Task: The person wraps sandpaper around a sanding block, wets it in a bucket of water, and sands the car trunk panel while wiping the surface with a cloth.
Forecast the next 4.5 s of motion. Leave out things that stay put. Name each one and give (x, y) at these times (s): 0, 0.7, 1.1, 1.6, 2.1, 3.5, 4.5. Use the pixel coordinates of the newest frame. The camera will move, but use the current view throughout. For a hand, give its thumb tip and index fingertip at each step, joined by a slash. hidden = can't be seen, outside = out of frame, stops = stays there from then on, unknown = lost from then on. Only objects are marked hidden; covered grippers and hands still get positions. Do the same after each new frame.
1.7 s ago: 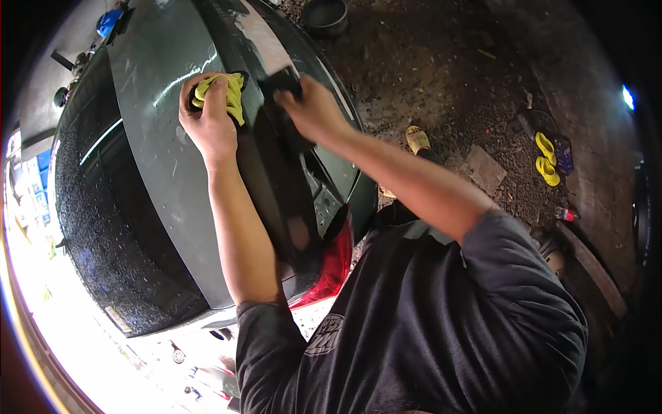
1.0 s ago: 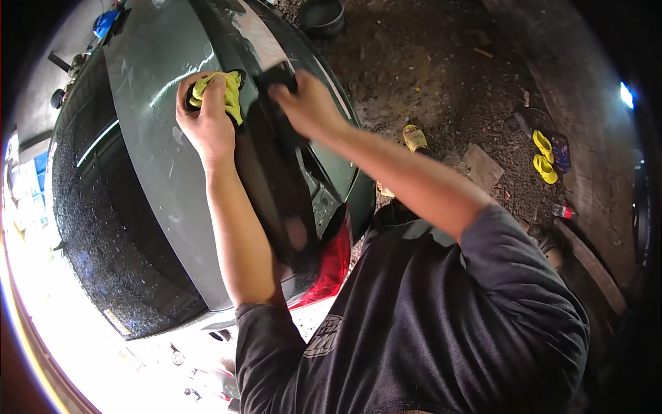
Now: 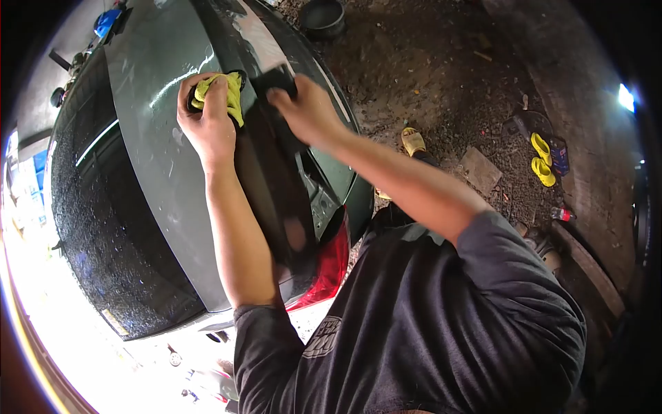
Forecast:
dark sandpaper sheet: (275, 83) (274, 76) (277, 85) (282, 95) (281, 65) (367, 91) (296, 124)
right hand: (271, 91)/(288, 96) (272, 86)/(289, 90) (274, 96)/(297, 100) (278, 110)/(296, 110) (278, 75)/(298, 76) (373, 97)/(370, 91) (305, 140)/(299, 117)

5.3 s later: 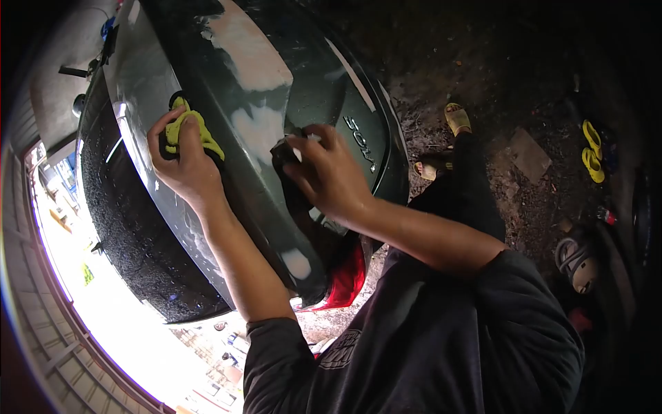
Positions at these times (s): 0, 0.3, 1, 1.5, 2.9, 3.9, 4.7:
yellow cloth: (190, 135) (192, 130) (192, 127) (188, 130) (187, 134) (169, 154) (169, 154)
dark sandpaper sheet: (284, 152) (278, 134) (320, 167) (326, 163) (291, 120) (518, 114) (588, 157)
left hand: (187, 117)/(181, 111) (186, 117)/(181, 111) (186, 119)/(181, 112) (185, 117)/(180, 111) (186, 118)/(179, 111) (272, 175)/(231, 135) (286, 118)/(232, 82)
right hand: (290, 167)/(292, 141) (285, 147)/(287, 121) (337, 173)/(283, 130) (334, 192)/(293, 128) (289, 135)/(296, 129) (519, 116)/(522, 113) (587, 146)/(585, 145)

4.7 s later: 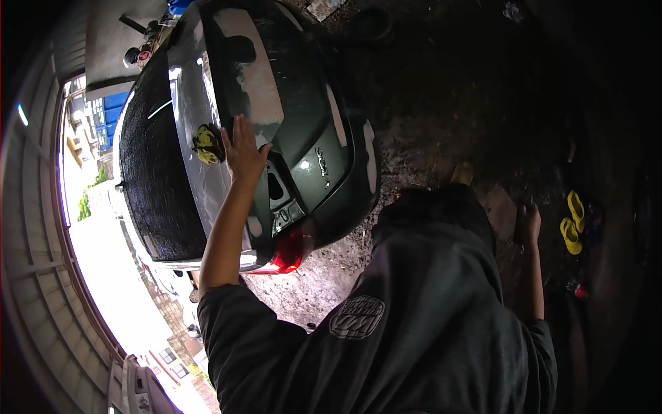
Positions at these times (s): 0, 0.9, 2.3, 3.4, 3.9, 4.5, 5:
dark sandpaper sheet: (524, 215) (519, 225) (518, 210) (522, 207) (451, 143) (429, 121) (415, 109)
left hand: (269, 144)/(246, 120) (275, 179)/(256, 152) (276, 191)/(256, 166) (280, 195)/(256, 170) (382, 170)/(379, 156) (407, 145)/(411, 146) (415, 125)/(420, 119)
right hand: (523, 205)/(526, 205) (517, 215)/(521, 216) (513, 201)/(519, 202) (517, 196)/(520, 195) (449, 123)/(446, 123) (432, 107)/(427, 95) (451, 161)/(434, 135)

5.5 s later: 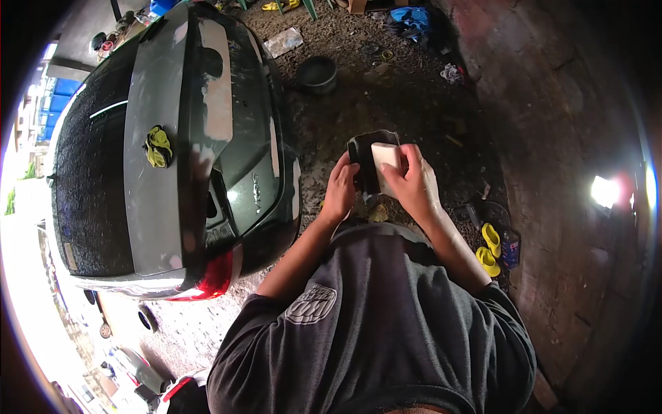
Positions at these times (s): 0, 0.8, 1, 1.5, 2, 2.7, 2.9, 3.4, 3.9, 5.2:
yellow cloth: (158, 147) (158, 147) (158, 147) (158, 147) (158, 147) (158, 147) (158, 147) (165, 162) (162, 154) (169, 115)
dark sandpaper sheet: (366, 155) (375, 170) (387, 172) (367, 195) (285, 198) (213, 194) (204, 168) (204, 167) (206, 174) (207, 175)
white sanding block: (386, 164) (390, 166) (397, 158) (368, 172) (286, 179) (217, 180) (212, 163) (211, 162) (215, 169) (216, 170)
left hand: (353, 166)/(361, 154) (369, 182)/(376, 161) (368, 179)/(376, 159) (357, 193)/(355, 180) (273, 198)/(272, 188) (151, 161)/(135, 151) (178, 147)/(165, 134) (171, 156)/(168, 153) (162, 144)/(162, 139) (165, 102)/(167, 98)
right hand: (385, 166)/(397, 152) (389, 168)/(402, 155) (396, 169)/(404, 149) (379, 184)/(375, 165) (283, 204)/(290, 189) (208, 192)/(220, 191) (202, 173)/(214, 173) (201, 168)/(215, 170) (203, 177)/(216, 176) (203, 175)/(217, 182)

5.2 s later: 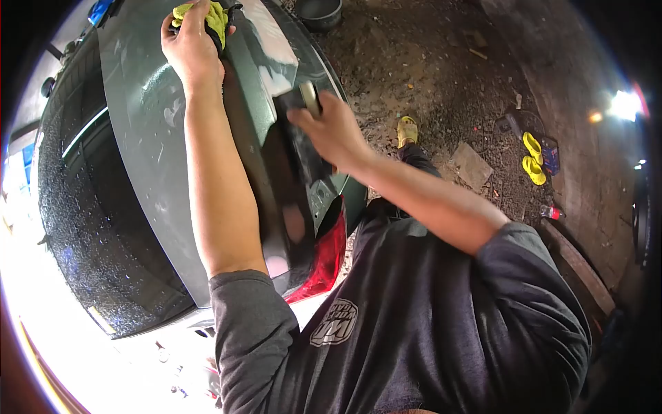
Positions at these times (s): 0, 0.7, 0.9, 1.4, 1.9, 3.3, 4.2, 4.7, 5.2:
yellow cloth: (205, 23) (205, 21) (206, 22) (207, 23) (206, 23) (235, 69) stops
dark sandpaper sheet: (294, 111) (295, 117) (289, 79) (292, 98) (295, 116) (290, 97) (295, 94) (298, 93) (296, 119)
white sanding block: (310, 98) (310, 105) (303, 65) (309, 77) (310, 99) (305, 82) (306, 76) (308, 76) (309, 99)
left hand: (196, 1)/(194, 1) (204, 4)/(199, 3) (204, 5)/(199, 5) (204, 5)/(200, 5) (195, 9)/(196, 7) (229, 48)/(230, 41) stops
right hand: (290, 111)/(313, 119) (290, 117)/(313, 124) (290, 81)/(307, 86) (288, 94)/(308, 103) (292, 115)/(310, 115) (286, 93)/(305, 99) (288, 89)/(306, 92) (290, 90)/(308, 93) (291, 110)/(308, 112)

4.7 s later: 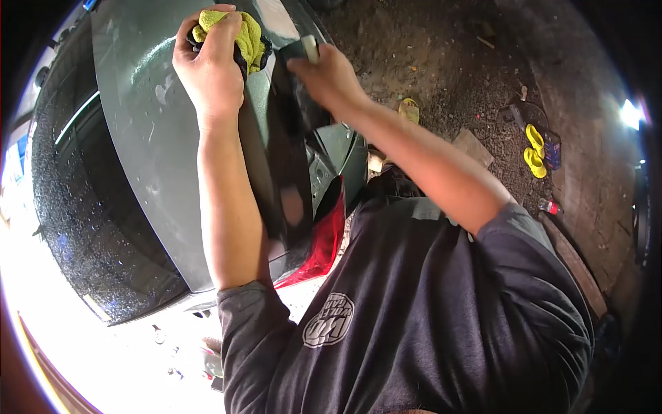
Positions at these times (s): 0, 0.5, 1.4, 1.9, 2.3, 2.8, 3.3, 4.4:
dark sandpaper sheet: (299, 67) (296, 94) (295, 88) (298, 65) (290, 85) (298, 65) (293, 75) (320, 119)
white sanding block: (310, 50) (312, 73) (309, 67) (309, 43) (306, 62) (310, 46) (308, 56) (321, 110)
right hand: (291, 63)/(310, 68) (291, 85)/(310, 87) (289, 79)/(308, 78) (286, 60)/(306, 67) (286, 78)/(307, 78) (291, 62)/(312, 65) (290, 75)/(311, 72) (340, 121)/(291, 74)

